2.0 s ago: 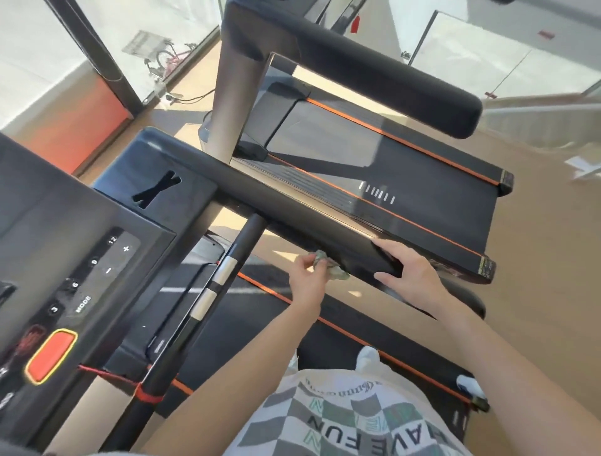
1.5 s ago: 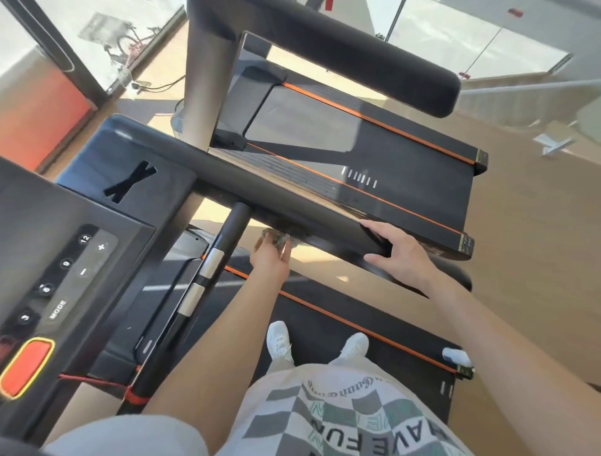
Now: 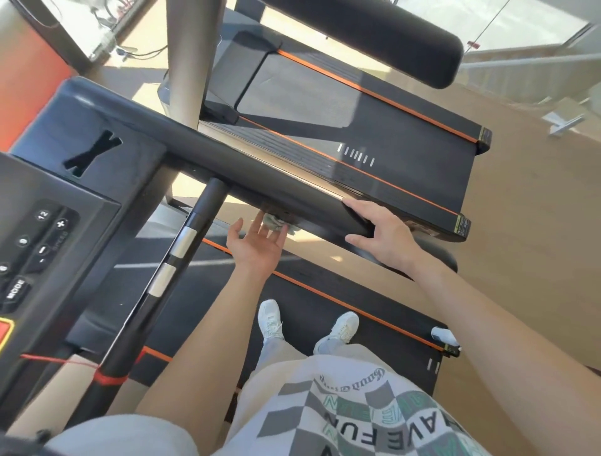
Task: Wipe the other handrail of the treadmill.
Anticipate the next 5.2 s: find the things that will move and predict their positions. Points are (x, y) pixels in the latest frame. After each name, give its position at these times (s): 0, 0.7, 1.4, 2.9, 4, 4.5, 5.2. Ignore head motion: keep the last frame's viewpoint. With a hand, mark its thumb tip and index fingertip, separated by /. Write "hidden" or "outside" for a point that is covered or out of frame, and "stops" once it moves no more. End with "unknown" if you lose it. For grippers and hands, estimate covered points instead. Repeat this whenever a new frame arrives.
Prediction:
green striped cleaning cloth: (278, 223) (359, 263) (419, 291) (396, 253) (437, 235) (419, 242) (406, 226)
left hand: (249, 217)/(268, 212) (334, 242)/(349, 251) (388, 262)/(407, 279) (382, 251)/(391, 242) (428, 225)/(423, 231) (414, 238)/(414, 240) (396, 221)/(398, 229)
right hand: (347, 236)/(347, 198) (417, 253)/(414, 231) (427, 257)/(420, 234) (426, 253)/(419, 236) (446, 237)/(459, 257) (431, 245)/(420, 240) (423, 235)/(409, 230)

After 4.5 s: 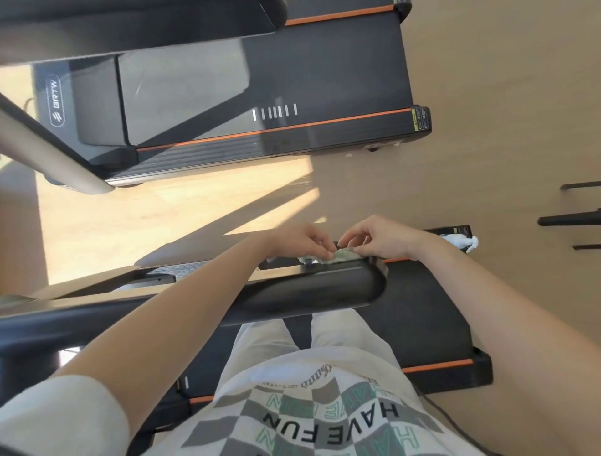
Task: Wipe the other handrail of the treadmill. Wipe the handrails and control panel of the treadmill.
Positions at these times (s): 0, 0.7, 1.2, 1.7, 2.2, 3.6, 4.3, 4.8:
green striped cleaning cloth: (340, 256) (309, 260) (270, 266) (228, 274) (182, 284) (52, 301) (12, 310) (27, 362)
left hand: (331, 257)/(333, 256) (294, 266)/(306, 263) (252, 295)/(269, 269) (205, 317)/(225, 276) (153, 336)/(180, 286) (26, 331)/(62, 294) outside/(16, 305) (8, 376)/(7, 372)
right hand: (354, 251)/(341, 249) (330, 265)/(316, 261) (289, 291)/(281, 266) (244, 309)/(238, 275) (204, 322)/(196, 283) (54, 321)/(73, 298) (11, 332)/(39, 305) (47, 350)/(36, 347)

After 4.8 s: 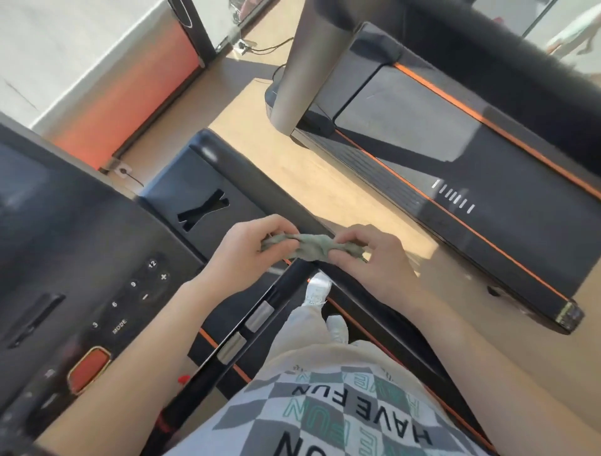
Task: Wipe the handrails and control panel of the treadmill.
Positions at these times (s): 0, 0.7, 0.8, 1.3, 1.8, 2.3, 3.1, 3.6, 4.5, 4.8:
green striped cleaning cloth: (314, 247) (278, 318) (265, 320) (202, 324) (184, 313) (255, 334) (284, 282) (282, 292) (273, 305) (240, 343)
left hand: (293, 243)/(294, 239) (240, 302)/(235, 304) (227, 303)/(222, 312) (196, 325)/(191, 317) (149, 345)/(148, 329) (206, 382)/(223, 366) (285, 303)/(275, 270) (266, 310)/(266, 292) (277, 305)/(271, 283) (240, 350)/(232, 323)
right hand: (332, 254)/(333, 246) (310, 313)/(308, 313) (306, 304)/(303, 293) (229, 333)/(228, 326) (241, 285)/(230, 281) (305, 340)/(299, 336) (311, 294)/(294, 277) (305, 315)/(301, 299) (281, 302)/(280, 291) (248, 344)/(247, 332)

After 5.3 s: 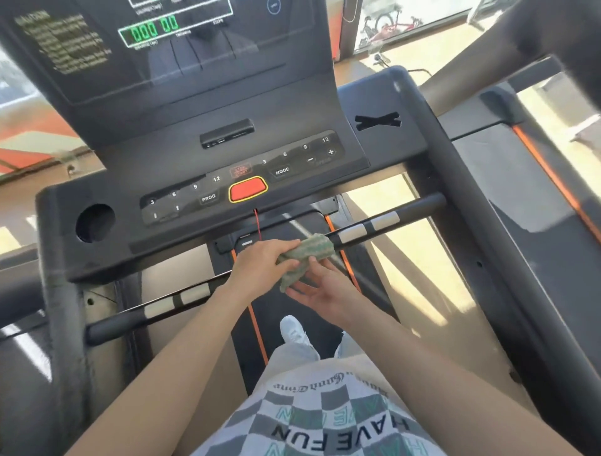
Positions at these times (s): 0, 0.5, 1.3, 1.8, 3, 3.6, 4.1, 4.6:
green striped cleaning cloth: (306, 254) (337, 239) (417, 207) (349, 227) (259, 272) (195, 295) (135, 320) (188, 301)
left hand: (297, 259)/(299, 238) (334, 241)/(334, 226) (392, 223)/(400, 202) (335, 245)/(336, 242) (256, 291)/(249, 264) (199, 302)/(190, 282) (141, 331)/(120, 315) (190, 309)/(173, 290)
right hand: (308, 259)/(302, 251) (356, 240)/(348, 238) (422, 221)/(428, 193) (362, 236)/(356, 235) (279, 280)/(268, 258) (223, 298)/(201, 281) (156, 316)/(129, 304) (217, 298)/(194, 283)

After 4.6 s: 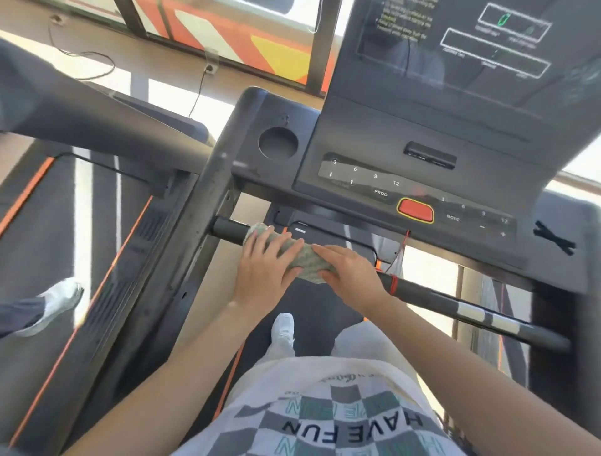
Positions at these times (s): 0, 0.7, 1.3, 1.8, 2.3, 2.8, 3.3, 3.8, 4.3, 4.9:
green striped cleaning cloth: (300, 258) (326, 260) (251, 240) (239, 235) (273, 247) (345, 269) (340, 270) (359, 276) (338, 271) (289, 259)
left hand: (298, 265)/(296, 240) (311, 269)/(312, 262) (241, 251)/(240, 250) (224, 238)/(225, 233) (274, 260)/(281, 253) (353, 287)/(359, 278) (338, 280)/(346, 280) (347, 273)/(367, 278) (330, 274)/(334, 273) (266, 260)/(240, 247)
right hand: (324, 274)/(314, 248) (343, 274)/(337, 256) (264, 237)/(245, 223) (245, 228)/(234, 218) (307, 242)/(301, 243) (382, 275)/(375, 272) (366, 287)/(349, 264) (380, 288)/(367, 262) (363, 288)/(352, 261) (317, 259)/(306, 253)

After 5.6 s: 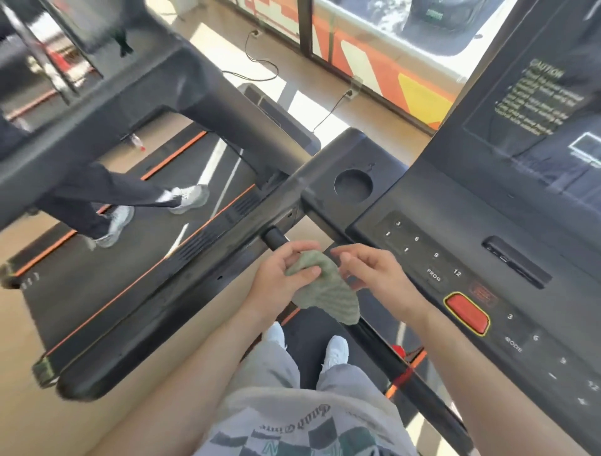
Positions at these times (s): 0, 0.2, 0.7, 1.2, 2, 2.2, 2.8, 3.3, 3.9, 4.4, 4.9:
green striped cleaning cloth: (324, 285) (314, 269) (318, 187) (331, 167) (366, 163) (356, 178) (335, 181) (363, 187) (333, 189) (344, 144) (371, 173)
left hand: (318, 272)/(318, 250) (307, 259)/(317, 230) (292, 181)/(297, 157) (316, 183)/(324, 163) (350, 190)/(364, 180) (341, 205)/(344, 200) (302, 197)/(307, 171) (299, 194)/(307, 170) (300, 195)/(307, 169) (296, 197)/(300, 176) (296, 195)/(300, 176)
right hand: (339, 258)/(339, 271) (324, 250)/(317, 226) (334, 201)/(338, 167) (318, 195)/(330, 177) (353, 199)/(369, 187) (342, 214)/(357, 207) (311, 184)/(336, 169) (351, 204)/(368, 196) (316, 222)/(323, 202) (331, 157)/(334, 137) (348, 202)/(364, 183)

